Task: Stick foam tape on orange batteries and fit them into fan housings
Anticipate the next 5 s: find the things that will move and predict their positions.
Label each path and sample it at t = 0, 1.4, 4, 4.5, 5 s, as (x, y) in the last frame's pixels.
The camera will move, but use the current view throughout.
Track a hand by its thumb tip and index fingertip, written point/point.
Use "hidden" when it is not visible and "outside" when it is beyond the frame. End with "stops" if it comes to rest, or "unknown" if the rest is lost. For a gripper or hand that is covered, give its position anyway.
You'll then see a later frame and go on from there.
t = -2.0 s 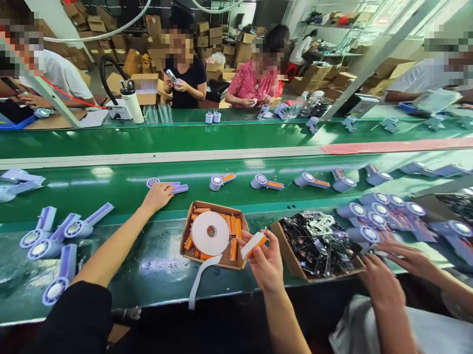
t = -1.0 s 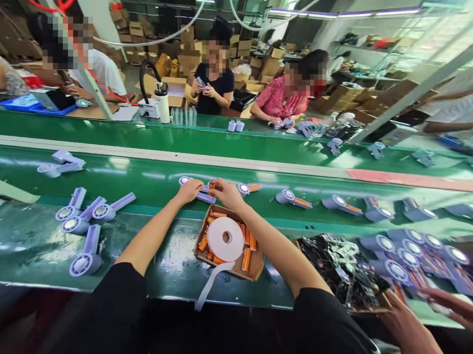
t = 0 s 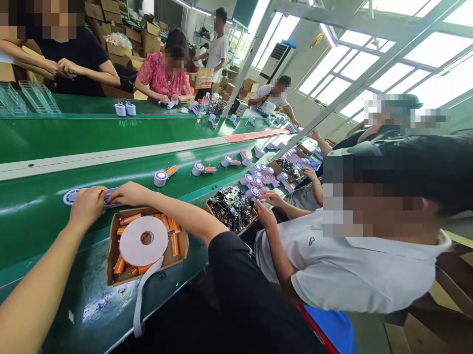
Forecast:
white foam tape roll: (143, 241) (49, 256) (149, 238) stops
orange battery: hidden hidden (139, 186) (132, 196) (137, 193)
lavender fan housing: (100, 202) (162, 185) stops
lavender fan housing: (80, 196) (80, 196) (119, 200) (124, 200) (124, 189)
left hand: (107, 190)/(109, 193) (81, 277)/(59, 260) (119, 198)/(121, 199) (118, 188)/(124, 194) (144, 261)/(153, 241)
right hand: (111, 200)/(108, 201) (145, 232)/(141, 229) (128, 195)/(132, 180) (124, 206)/(127, 201) (178, 219)/(175, 220)

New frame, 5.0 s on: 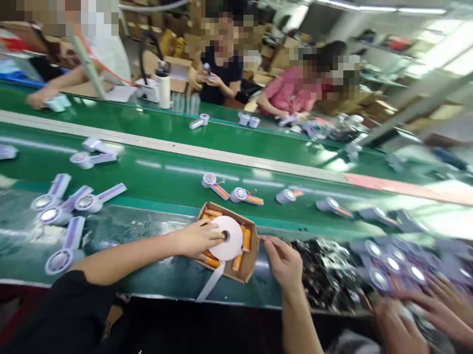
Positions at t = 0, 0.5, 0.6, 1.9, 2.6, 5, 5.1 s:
white foam tape roll: (225, 238) (215, 218) (215, 221) (201, 231) (208, 234) (226, 236) (226, 236)
orange battery: hidden hidden hidden (269, 250) (288, 268) (231, 186) (221, 187)
lavender fan housing: (63, 208) (63, 208) (63, 208) (63, 208) hidden hidden (211, 190)
left hand: (212, 253)/(226, 242) (206, 234)/(220, 225) (204, 234)/(217, 223) (191, 247)/(204, 235) (200, 247)/(216, 242) unknown
right hand: (262, 242)/(256, 238) (222, 264)/(222, 263) (207, 268)/(211, 274) (237, 252)/(235, 245) (242, 261)/(237, 243) (221, 190)/(220, 182) (218, 193)/(218, 183)

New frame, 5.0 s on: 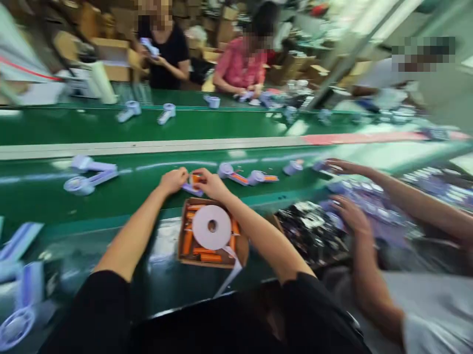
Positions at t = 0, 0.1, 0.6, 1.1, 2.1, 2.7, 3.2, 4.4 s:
white foam tape roll: (212, 227) (212, 227) (212, 227) (212, 227) (148, 235) (170, 236) (186, 233) (197, 235)
orange battery: (197, 179) (186, 183) (192, 191) (249, 191) stops
orange battery: hidden hidden hidden hidden hidden (225, 236) (211, 253) (268, 217)
lavender fan housing: hidden (177, 189) (183, 191) (249, 193) stops
right hand: (193, 183)/(189, 175) (190, 187)/(188, 177) (197, 192)/(193, 185) (214, 203)/(213, 200) (194, 265)/(196, 262) (216, 243)/(216, 224) (207, 251)/(211, 237) (265, 208)/(273, 193)

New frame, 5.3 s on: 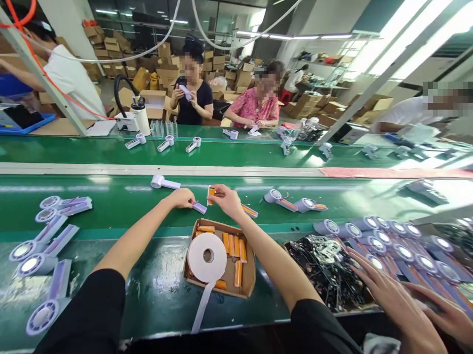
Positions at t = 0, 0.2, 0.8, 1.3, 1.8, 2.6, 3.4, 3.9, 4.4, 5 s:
white foam tape roll: (207, 257) (207, 257) (207, 257) (208, 258) (179, 260) (181, 250) (204, 255) (213, 258) stops
orange battery: (212, 195) (205, 198) (214, 206) (226, 217) stops
orange battery: hidden hidden hidden hidden hidden (231, 247) (291, 226) hidden hidden (206, 201)
lavender fan housing: (193, 204) (191, 205) (193, 205) (218, 212) stops
lavender fan housing: (163, 182) (163, 182) (163, 182) (163, 182) (163, 182) (163, 182) (163, 182) (191, 196) (189, 209) (196, 207)
left hand: (191, 207)/(190, 207) (195, 202)/(193, 202) (202, 197)/(199, 196) (202, 268)/(205, 267) (175, 285)/(180, 265) (168, 266)/(184, 256) (199, 288)/(210, 259) (193, 196)/(195, 192) (191, 208)/(193, 208) (200, 201)/(199, 201)
right hand: (206, 198)/(209, 190) (201, 203)/(202, 197) (199, 211)/(198, 204) (245, 268)/(239, 266) (198, 297)/(196, 310) (227, 246)/(221, 233) (284, 228)/(286, 221) unknown

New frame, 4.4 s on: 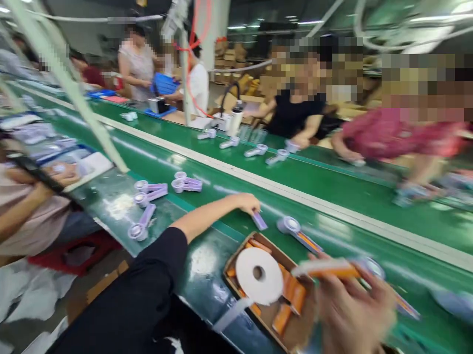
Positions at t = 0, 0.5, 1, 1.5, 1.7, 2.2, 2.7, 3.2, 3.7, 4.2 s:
white foam tape roll: (259, 274) (259, 274) (259, 274) (263, 279) (259, 266) (229, 219) (229, 235) (241, 254) (254, 262) (267, 274)
orange battery: hidden (272, 216) (279, 222) (287, 230) stops
orange battery: hidden hidden hidden hidden hidden hidden (258, 286) (295, 291) (297, 291) (325, 293)
lavender fan housing: (254, 213) (260, 216) (262, 214) (278, 220) stops
left hand: (254, 214)/(255, 215) (265, 212)/(263, 212) (271, 213)/(270, 215) (257, 268)/(268, 264) (241, 272)/(259, 275) (226, 243)/(233, 227) (220, 252)/(229, 241) (225, 258)/(240, 259) (237, 269)/(252, 268) (263, 297)/(268, 276)

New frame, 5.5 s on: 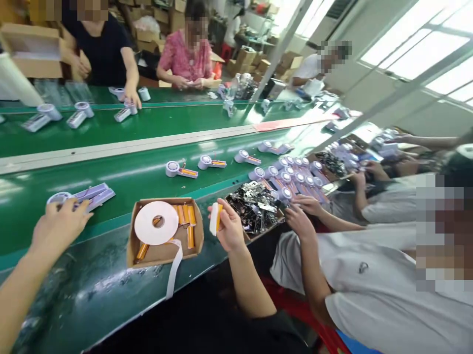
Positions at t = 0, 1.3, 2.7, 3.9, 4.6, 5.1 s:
white foam tape roll: (156, 222) (156, 222) (138, 218) (142, 248) (143, 247) (134, 233)
orange battery: (217, 218) (156, 187) (188, 192) stops
orange battery: hidden hidden hidden (204, 276) (188, 277) (197, 275)
lavender fan housing: hidden (152, 187) (181, 202) stops
right hand: (220, 211)/(214, 201) (164, 190)/(162, 187) (159, 246)/(161, 234) (183, 274)/(182, 270) (165, 275)/(169, 280) (176, 278)/(176, 281)

